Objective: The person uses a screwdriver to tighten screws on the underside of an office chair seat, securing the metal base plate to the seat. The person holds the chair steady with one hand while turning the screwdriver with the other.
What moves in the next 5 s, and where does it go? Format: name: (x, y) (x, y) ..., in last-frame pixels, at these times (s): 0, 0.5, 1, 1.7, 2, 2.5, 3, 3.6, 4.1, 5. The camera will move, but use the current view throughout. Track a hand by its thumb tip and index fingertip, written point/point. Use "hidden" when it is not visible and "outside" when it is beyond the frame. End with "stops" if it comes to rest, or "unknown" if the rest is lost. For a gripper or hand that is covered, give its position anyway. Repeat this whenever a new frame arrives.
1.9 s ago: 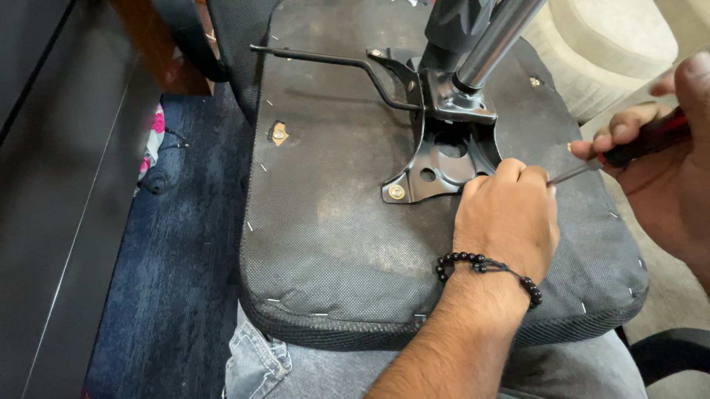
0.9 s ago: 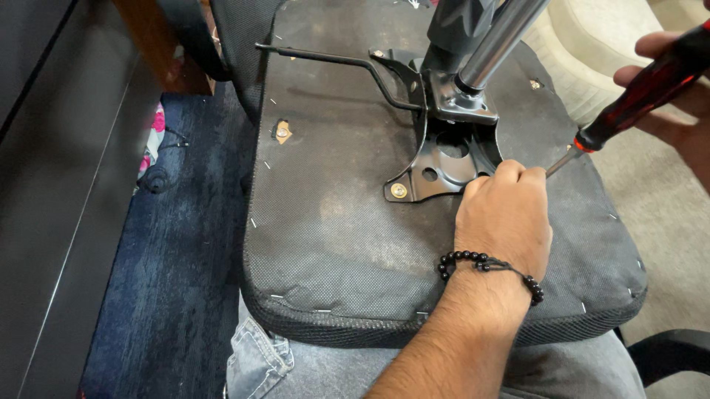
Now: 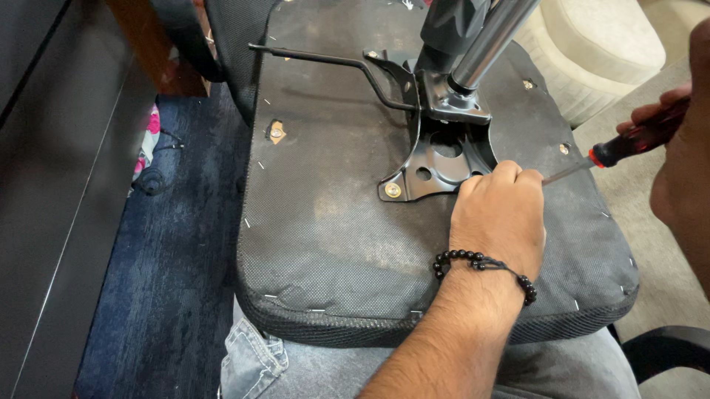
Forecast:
red and black screwdriver: (621, 147) (618, 146) (608, 135) (600, 123) (601, 121) (603, 134) (593, 120) (614, 130) (604, 141) (610, 137)
left hand: (526, 203)/(533, 188) (524, 205)/(532, 190) (525, 199)/(527, 193) (525, 202)/(529, 188) (525, 203)/(528, 186) (528, 204)/(530, 190) (525, 199)/(529, 185) (537, 195)/(533, 190) (546, 187)/(560, 162) (538, 197)/(540, 187)
right hand: (692, 78)/(666, 109) (709, 96)/(674, 109) (702, 86)/(672, 72) (706, 45)/(678, 50) (704, 47)/(680, 56) (701, 61)/(684, 78) (709, 47)/(670, 61) (709, 81)/(676, 86) (695, 59)/(666, 87) (700, 81)/(669, 91)

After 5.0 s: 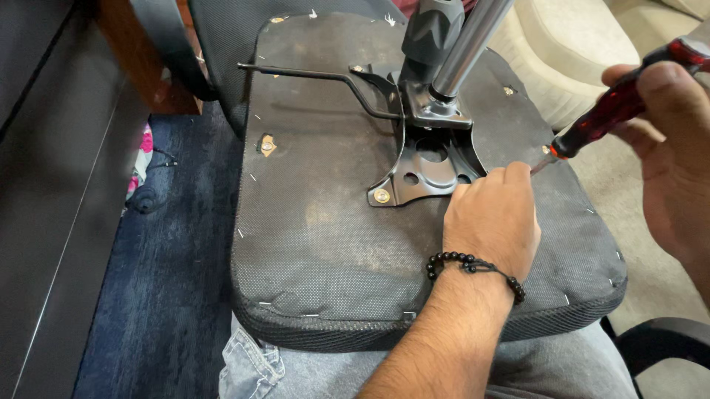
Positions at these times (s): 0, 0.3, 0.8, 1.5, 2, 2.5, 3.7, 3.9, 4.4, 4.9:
red and black screwdriver: (579, 134) (589, 147) (579, 145) (572, 133) (572, 136) (577, 130) (577, 129) (578, 130) (569, 134) (576, 129)
left hand: (519, 194)/(521, 185) (539, 183)/(531, 165) (538, 173)/(520, 175) (539, 173)/(517, 175) (537, 176)/(517, 180) (525, 180)/(527, 170) (537, 174)/(520, 182) (534, 174)/(522, 181) (531, 177)/(523, 176) (531, 178)/(519, 180)
right hand: (653, 79)/(629, 89) (676, 84)/(630, 95) (629, 93)/(624, 127) (618, 117)/(594, 117) (583, 128)/(595, 110) (606, 118)/(589, 117) (600, 120)/(597, 110) (609, 124)/(596, 113) (593, 124)/(598, 107) (621, 118)/(593, 101)

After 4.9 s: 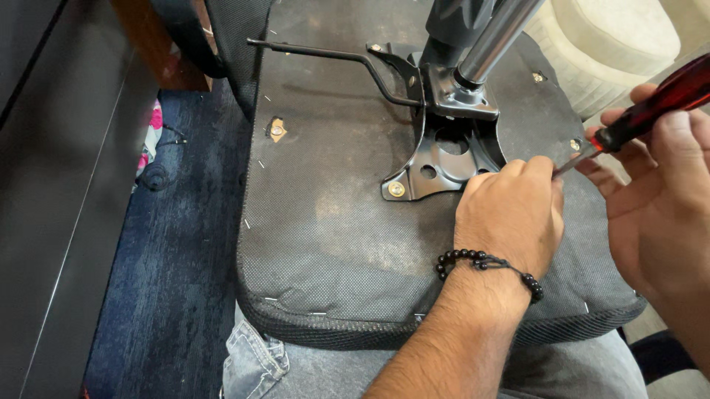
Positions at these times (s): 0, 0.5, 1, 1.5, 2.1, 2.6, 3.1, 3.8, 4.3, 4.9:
red and black screwdriver: (621, 131) (623, 139) (627, 149) (615, 129) (628, 161) (631, 172) (608, 153) (630, 139) (610, 142) (600, 121)
right hand: (678, 121)/(645, 100) (665, 120)/(646, 114) (657, 125)/(629, 126) (655, 124)/(650, 106) (652, 133)/(614, 149) (676, 128)/(628, 171) (634, 100)/(605, 144) (589, 130)/(602, 143) (577, 153)/(593, 124) (611, 144)/(605, 112)

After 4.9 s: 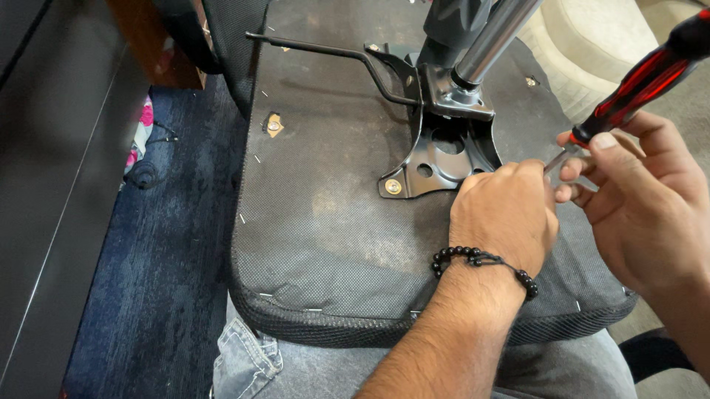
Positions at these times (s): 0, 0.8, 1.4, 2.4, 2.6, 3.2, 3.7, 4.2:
red and black screwdriver: (599, 121) (622, 129) (633, 127) (626, 147) (622, 152) (615, 143) (599, 128) (610, 130)
left hand: (549, 185)/(538, 186) (554, 182)/(536, 185) (556, 181)/(544, 181) (546, 187)/(547, 184) (549, 185)/(552, 184) (540, 202)/(547, 179) (530, 194)/(538, 176) (535, 199)/(544, 171)
right hand: (609, 143)/(603, 113) (606, 141)/(617, 114) (631, 127)/(650, 95) (672, 149)/(652, 134) (644, 148)/(652, 119) (618, 134)/(636, 110) (635, 114)/(631, 95) (632, 111)/(636, 87)

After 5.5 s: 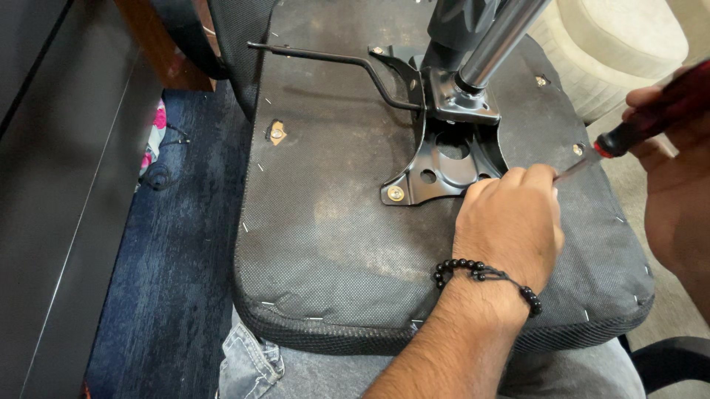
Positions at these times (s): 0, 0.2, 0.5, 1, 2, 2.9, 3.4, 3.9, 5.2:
red and black screwdriver: (627, 134) (628, 137) (642, 140) (630, 132) (617, 144) (642, 149) (613, 137) (625, 134) (632, 146)
left hand: (546, 202)/(549, 181) (548, 197)/(552, 181) (559, 192)/(552, 185) (547, 194)/(548, 181) (543, 197)/(546, 190) (555, 201)/(551, 191) (563, 195)/(547, 196) (560, 197)/(546, 195) (558, 197)/(546, 197)
right hand: outside/(670, 111) outside/(676, 107) outside/(651, 115) outside/(682, 87) outside/(704, 67) outside/(704, 81) outside/(704, 50) outside/(694, 57) outside/(693, 85)

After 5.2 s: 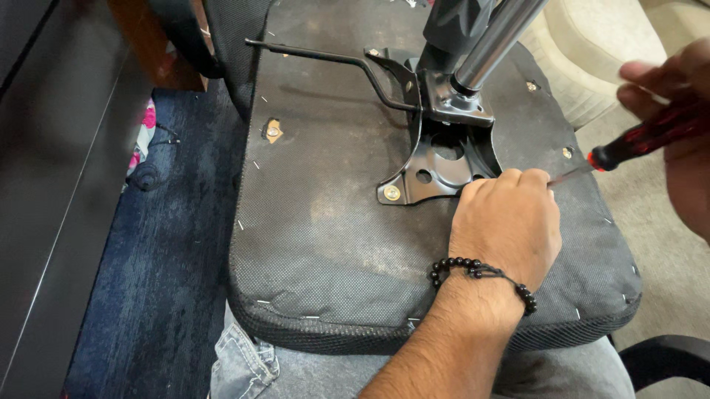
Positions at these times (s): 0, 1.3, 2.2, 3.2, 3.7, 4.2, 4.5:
red and black screwdriver: (621, 149) (615, 138) (614, 147) (615, 133) (631, 155) (610, 137) (624, 137)
right hand: outside/(679, 92) outside/(684, 68) (620, 106)/(621, 98) (604, 148)/(618, 105) (575, 146)/(594, 143) (610, 161)/(594, 137) (602, 158)/(597, 136)

